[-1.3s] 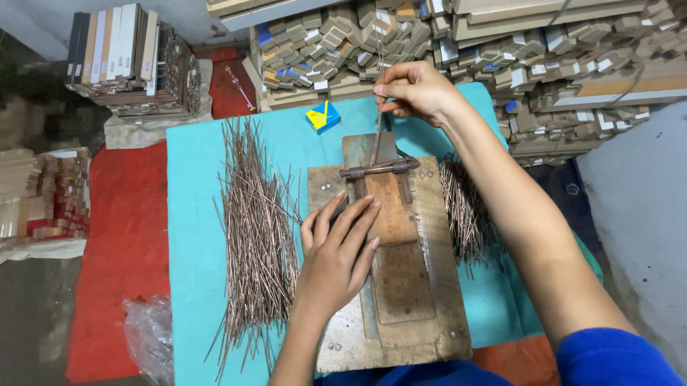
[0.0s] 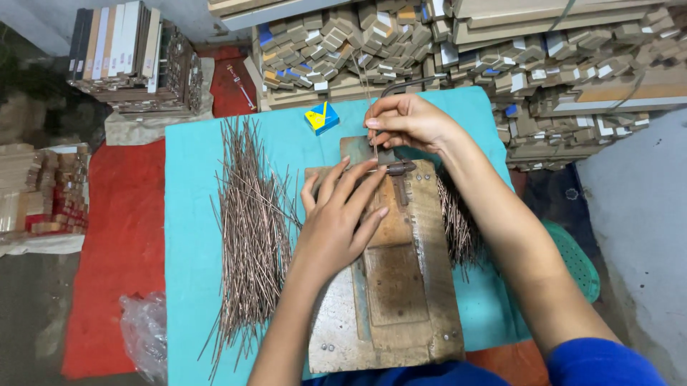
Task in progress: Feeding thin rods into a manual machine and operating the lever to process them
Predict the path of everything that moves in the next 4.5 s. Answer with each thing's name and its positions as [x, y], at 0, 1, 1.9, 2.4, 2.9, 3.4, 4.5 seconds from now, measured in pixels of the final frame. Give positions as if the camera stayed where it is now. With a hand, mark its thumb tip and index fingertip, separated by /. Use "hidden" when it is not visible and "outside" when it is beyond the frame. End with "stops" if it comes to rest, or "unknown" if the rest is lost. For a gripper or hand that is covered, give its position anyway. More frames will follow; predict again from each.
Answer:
thin copper rods (small bunch): [371, 123] [370, 170] [377, 189] [381, 219] [379, 221] [378, 212] [364, 103]
curved metal lever of the bending machine: [389, 90] [389, 90] [416, 102] [471, 223] [474, 230] [402, 91] hidden
left hand: [383, 211]/[382, 170] [375, 257]/[388, 226] [382, 262]/[388, 220] [380, 269]/[382, 220] [385, 266]/[385, 218] [383, 263]/[383, 217] [271, 177]/[252, 179]
right hand: [369, 123]/[368, 121] [373, 111]/[371, 126] outside [474, 378]/[477, 371] outside/[468, 352] [384, 22]/outside [361, 83]/[373, 99]

